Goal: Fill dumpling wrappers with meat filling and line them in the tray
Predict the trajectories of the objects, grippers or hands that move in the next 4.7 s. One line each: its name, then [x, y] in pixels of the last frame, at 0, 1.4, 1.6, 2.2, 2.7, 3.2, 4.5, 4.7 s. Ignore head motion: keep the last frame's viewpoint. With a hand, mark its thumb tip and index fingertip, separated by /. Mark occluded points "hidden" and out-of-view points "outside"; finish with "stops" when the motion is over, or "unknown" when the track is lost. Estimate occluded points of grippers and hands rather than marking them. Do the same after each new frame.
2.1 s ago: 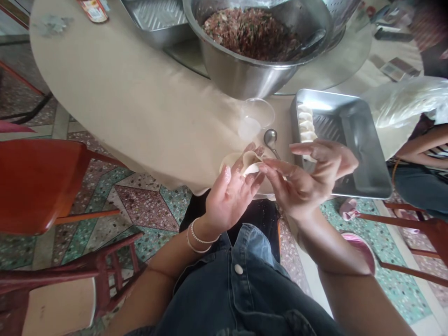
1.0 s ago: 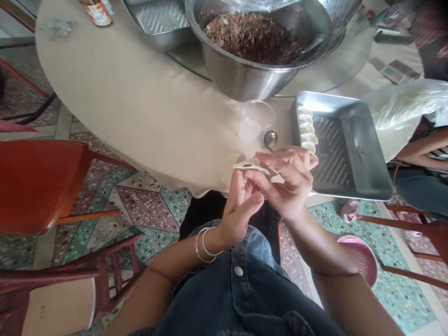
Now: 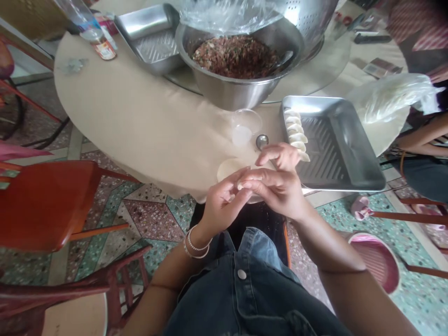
white dumpling: [245, 184] [255, 163] [250, 157] [259, 155] [255, 167] [262, 176] [302, 163] [302, 163]
right hand: [246, 183]/[237, 178] [257, 192]/[263, 138] [240, 194]/[264, 137] [264, 155]/[267, 134] [273, 158]/[276, 149] [277, 170]/[274, 163] [236, 168]/[232, 155] [235, 167]/[231, 160]

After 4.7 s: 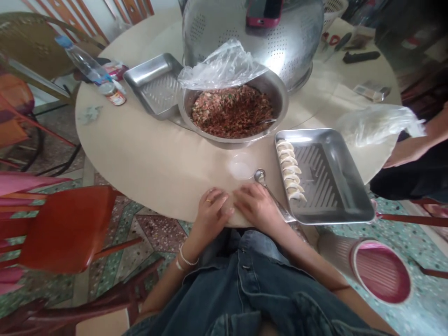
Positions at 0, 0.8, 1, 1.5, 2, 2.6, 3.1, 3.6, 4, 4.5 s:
white dumpling wrapper: hidden hidden hidden hidden [235, 205] [237, 206] [250, 209] [225, 194] [212, 199] [202, 195]
long metal filling spoon: [269, 121] [269, 121] [269, 121] [269, 121] [269, 121] [269, 121] [269, 121] [269, 121] [262, 114] [254, 106]
left hand: [231, 210]/[230, 196] [233, 224]/[230, 219] [229, 219]/[229, 219] [227, 221]/[227, 222] [228, 216]/[228, 217] [225, 210]/[237, 209] [230, 197]/[253, 191] [222, 197]/[226, 181] [204, 196]/[214, 188] [194, 186]/[202, 179]
right hand: [238, 202]/[234, 193] [241, 222]/[239, 223] [237, 224]/[237, 221] [237, 221]/[236, 223] [235, 219]/[236, 217] [248, 201]/[246, 200] [260, 197]/[258, 199] [272, 156]/[274, 133] [249, 100]/[261, 109] [254, 87]/[257, 103]

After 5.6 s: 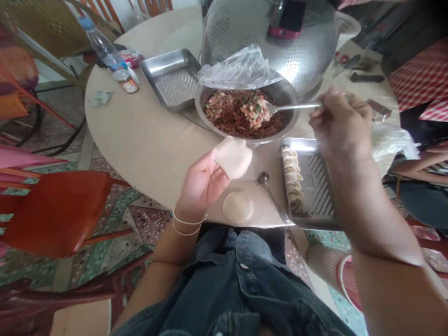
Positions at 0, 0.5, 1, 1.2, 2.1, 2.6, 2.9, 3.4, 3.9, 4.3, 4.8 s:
white dumpling wrapper: [233, 157] [245, 164] [246, 167] [249, 172] [252, 188] [248, 193] [248, 195] [217, 180] [229, 177] [238, 186] [224, 181]
long metal filling spoon: [287, 107] [272, 182] [273, 158] [287, 123] [278, 132] stops
left hand: [213, 149]/[231, 138] [223, 151]/[245, 144] [227, 155]/[249, 148] [230, 159]/[254, 157] [240, 185]/[254, 182] [231, 184]/[250, 180] [231, 185]/[251, 182] [198, 174]/[214, 164] [211, 169]/[230, 161] [220, 173]/[243, 168] [207, 175]/[224, 168]
right hand: [325, 86]/[319, 101] [300, 216]/[295, 210] [353, 180]/[338, 173] [310, 138]/[301, 134] [269, 171]/[262, 163] [258, 177]/[251, 170] [260, 172]/[252, 167] [240, 189]/[247, 174] [252, 204]/[245, 173] [250, 204]/[245, 171] [245, 176]/[245, 170]

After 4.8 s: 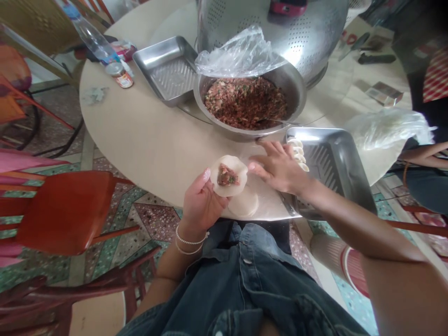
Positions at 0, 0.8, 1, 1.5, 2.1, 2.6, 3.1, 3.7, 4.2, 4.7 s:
white dumpling wrapper: [228, 175] [229, 174] [232, 175] [236, 175] [245, 183] [252, 187] [253, 187] [251, 194] [255, 177] [254, 184]
left hand: [211, 170]/[228, 162] [207, 166]/[232, 159] [210, 165]/[239, 159] [211, 164]/[247, 161] [218, 165]/[256, 166] [224, 168]/[260, 167] [234, 172]/[260, 166] [241, 181]/[263, 171] [237, 180]/[260, 161] [241, 180]/[260, 166]
right hand: [250, 169]/[249, 163] [250, 167]/[253, 166] [253, 172]/[248, 161] [241, 224]/[229, 190] [262, 223]/[249, 203] [266, 200]/[262, 200] [263, 199]/[260, 198] [260, 193]/[257, 186] [263, 179]/[264, 176] [262, 184]/[261, 175]

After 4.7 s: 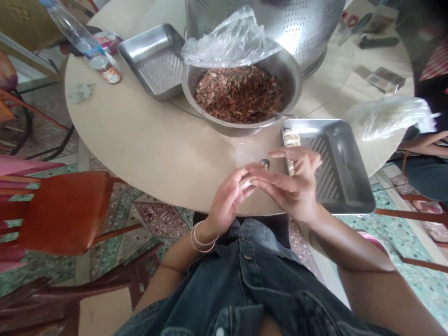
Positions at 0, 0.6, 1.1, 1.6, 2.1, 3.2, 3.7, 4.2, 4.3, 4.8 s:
white dumpling wrapper: [247, 181] [246, 171] [256, 183] [251, 188] [246, 182] [244, 180] [246, 184] [262, 194] [256, 195] [258, 201]
left hand: [233, 178]/[253, 162] [259, 194]/[249, 154] [262, 201]/[261, 166] [259, 194]/[263, 184] [246, 182]/[249, 173] [240, 167]/[249, 170] unknown
right hand: [255, 181]/[254, 171] [251, 174]/[249, 165] [254, 182]/[255, 167] [250, 188]/[244, 181] [250, 207]/[265, 154] [234, 213]/[252, 165] [246, 210]/[258, 169] [271, 185]/[261, 181] [265, 188]/[259, 179] [261, 205]/[263, 192]

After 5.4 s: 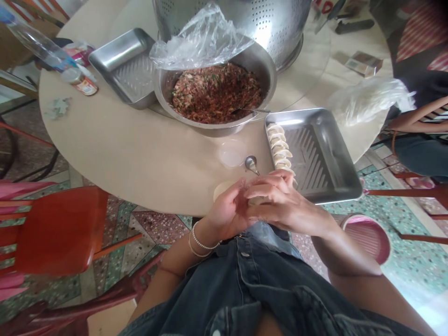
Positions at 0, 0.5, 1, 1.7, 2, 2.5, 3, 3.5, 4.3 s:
white dumpling wrapper: [256, 200] [288, 180] [285, 184] [289, 189] stops
white dumpling wrapper: hidden hidden hidden hidden hidden hidden [225, 195] [220, 195] [198, 187]
long metal filling spoon: [256, 111] [256, 111] [256, 111] [256, 111] [256, 111] [256, 111] [256, 111] [251, 108] [219, 90]
left hand: [247, 177]/[267, 189] [230, 178]/[250, 170] [217, 187]/[219, 178] [224, 190]/[224, 184] [221, 192]/[223, 186] [222, 195]/[220, 186] [225, 200]/[231, 193] [218, 200]/[225, 189] [197, 191]/[204, 186]
right hand: [254, 213]/[245, 213] [298, 181]/[293, 174] [291, 186]/[286, 183] [288, 184]/[281, 177] [231, 192]/[228, 179] [232, 189]/[229, 184] [231, 206]/[228, 206] [251, 113]/[247, 106] [214, 63]/[220, 86]

